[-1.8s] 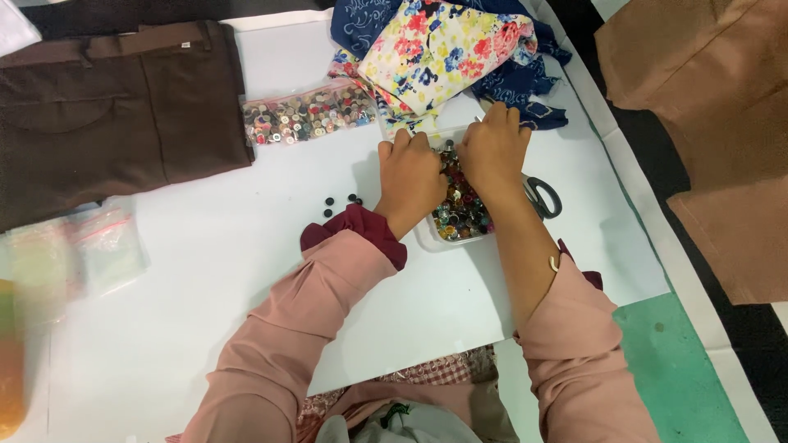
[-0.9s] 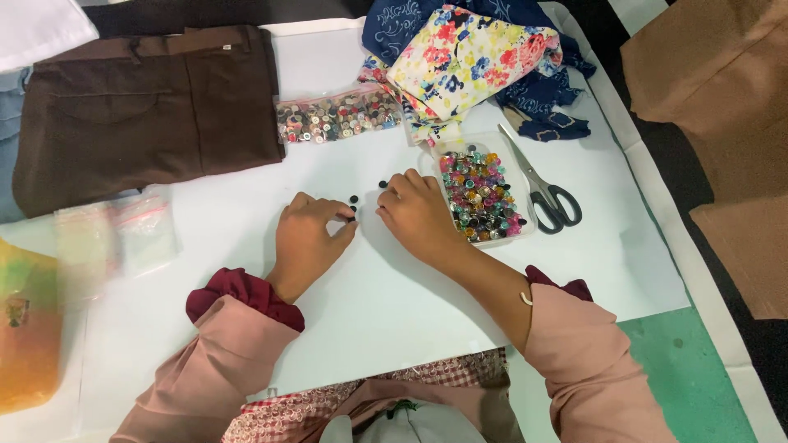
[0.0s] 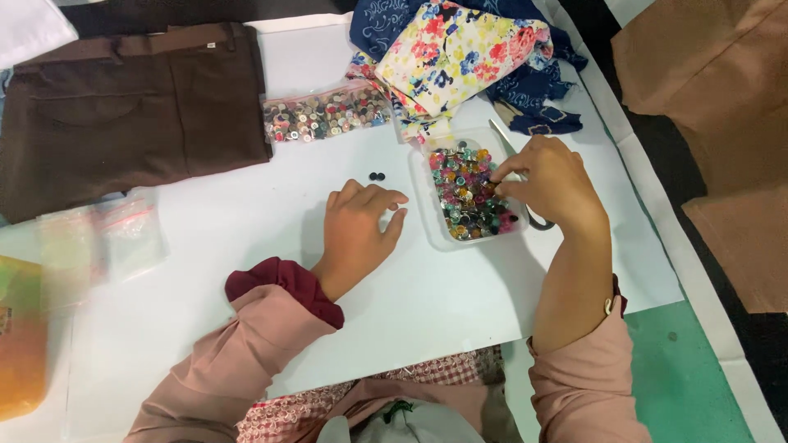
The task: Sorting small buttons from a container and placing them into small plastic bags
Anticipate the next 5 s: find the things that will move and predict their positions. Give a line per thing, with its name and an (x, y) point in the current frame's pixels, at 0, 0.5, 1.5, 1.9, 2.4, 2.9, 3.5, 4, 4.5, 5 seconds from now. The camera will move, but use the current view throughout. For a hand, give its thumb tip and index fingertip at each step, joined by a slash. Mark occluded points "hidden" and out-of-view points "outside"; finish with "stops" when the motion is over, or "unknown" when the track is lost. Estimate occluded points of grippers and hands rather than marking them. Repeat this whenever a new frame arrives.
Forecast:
small black button: hidden hidden (379, 186) (344, 221) (347, 221) (353, 224) stops
small black button: hidden hidden (431, 174) (368, 223) stops
left hand: (400, 212)/(404, 204) (462, 230)/(459, 224) (382, 192)/(382, 184) (341, 226)/(339, 211) (344, 225)/(340, 214) (330, 220)/(340, 217) (340, 214)/(347, 192) (445, 217)/(442, 212) (464, 184)/(456, 189) (437, 175)/(449, 162)
right hand: (503, 187)/(499, 182) (479, 216)/(477, 210) (435, 179)/(433, 171) (371, 226)/(370, 221) (368, 215)/(366, 213) (368, 209)/(357, 205) (385, 194)/(368, 189) (482, 219)/(476, 186) (483, 175)/(472, 155) (497, 149)/(490, 137)

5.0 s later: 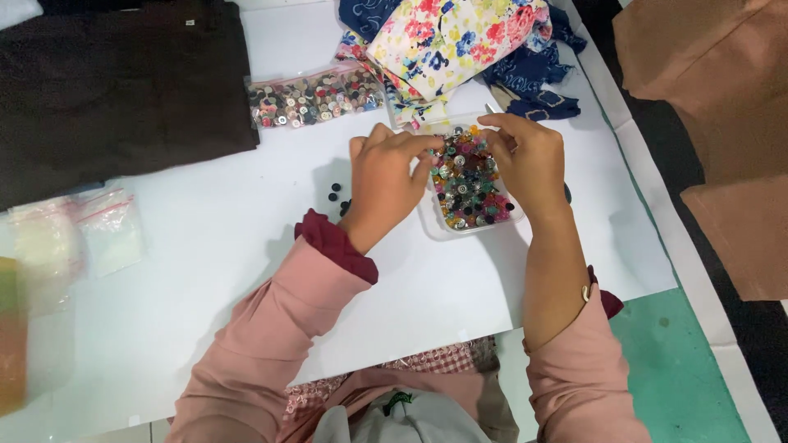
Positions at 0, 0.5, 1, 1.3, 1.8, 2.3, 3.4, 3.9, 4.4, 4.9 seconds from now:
small clear zip bag: (111, 233) (111, 233) (111, 233) (111, 233) (91, 235) (63, 267) (276, 176) (271, 182) (279, 187) (276, 188)
left hand: (428, 163)/(440, 149) (318, 197)/(322, 188) (147, 235)/(143, 222) (90, 279)/(74, 261) (89, 278)/(94, 275) (3, 282)/(7, 283) (271, 175)/(267, 173) (274, 186)/(256, 186) (305, 204)/(266, 162) (299, 196)/(263, 163)
right hand: (489, 134)/(482, 122) (476, 160)/(459, 158) (374, 152)/(356, 160) (181, 232)/(165, 238) (124, 258)/(119, 257) (96, 250)/(92, 245) (278, 169)/(261, 147) (275, 166)/(274, 175) (296, 195)/(289, 182) (366, 171)/(367, 153)

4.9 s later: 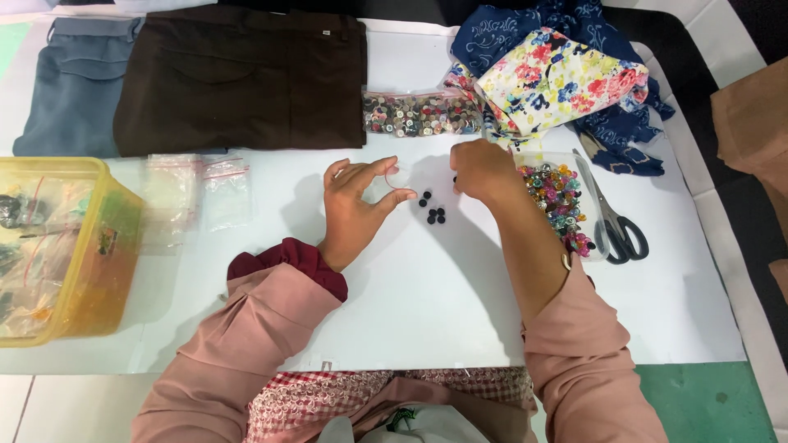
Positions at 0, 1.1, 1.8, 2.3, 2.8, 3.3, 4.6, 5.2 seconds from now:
small black button: (427, 194) (427, 194) (419, 173) (413, 154) hidden hidden hidden hidden
small black button: (441, 212) (441, 212) (441, 212) (441, 212) (441, 212) hidden (408, 170) hidden
left hand: (414, 194)/(395, 158) (418, 199)/(404, 160) (402, 183)/(389, 148) (407, 187)/(392, 149) (410, 188)/(401, 152) (411, 189)/(403, 154) (412, 192)/(407, 159) (398, 179)/(399, 151)
right hand: (454, 188)/(458, 172) (410, 182)/(408, 176) (422, 208)/(416, 200) (412, 163)/(413, 150) (414, 154)/(412, 153) (441, 218)/(431, 210) (412, 175)/(403, 163) (445, 228)/(432, 211)

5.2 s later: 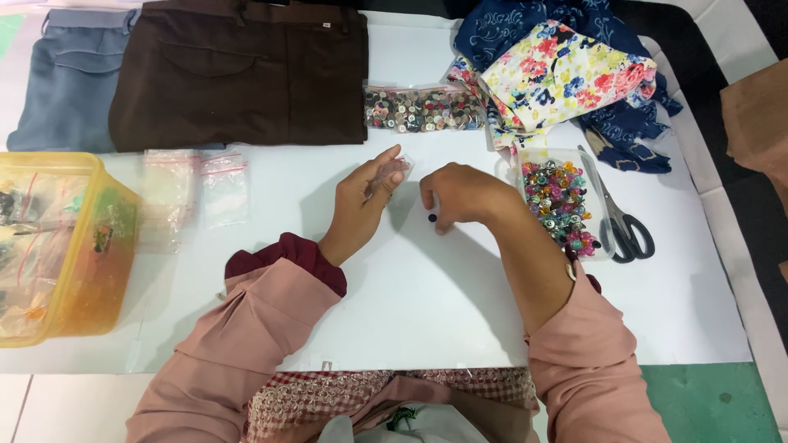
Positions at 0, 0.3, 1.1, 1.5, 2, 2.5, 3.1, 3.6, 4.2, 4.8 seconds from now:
small clear zip bag: (389, 178) (389, 180) (391, 180) (391, 180) (383, 183) (335, 228) outside outside hidden hidden
small black button: (432, 218) (432, 218) (400, 153) hidden hidden hidden hidden hidden hidden hidden
left hand: (397, 175)/(399, 146) (391, 171)/(393, 143) (396, 177)/(397, 148) (389, 173)/(396, 146) (395, 206)/(380, 164) (361, 246)/(355, 228) outside outside outside (457, 210)/(459, 198)
right hand: (445, 225)/(432, 207) (439, 223)/(429, 214) (396, 163)/(398, 145) (401, 166)/(393, 156) (401, 169)/(386, 154) (334, 205)/(336, 193) outside (5, 311)/(27, 317) (202, 202)/(144, 212) (588, 177)/(574, 161)

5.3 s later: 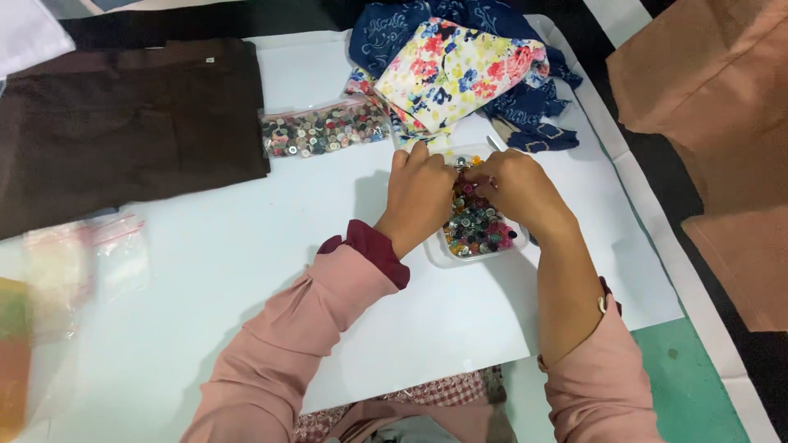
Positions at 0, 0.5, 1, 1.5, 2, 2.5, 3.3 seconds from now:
left hand: (446, 186)/(447, 183) (453, 199)/(457, 190) (453, 187)/(465, 169) (457, 195)/(459, 182) (457, 194)/(460, 180) (458, 198)/(460, 194) (462, 195)/(463, 188)
right hand: (480, 189)/(471, 179) (473, 205)/(469, 195) (483, 188)/(475, 177) (484, 187)/(477, 179) (478, 192)/(471, 186) (482, 198)/(478, 192) (478, 189)/(478, 182)

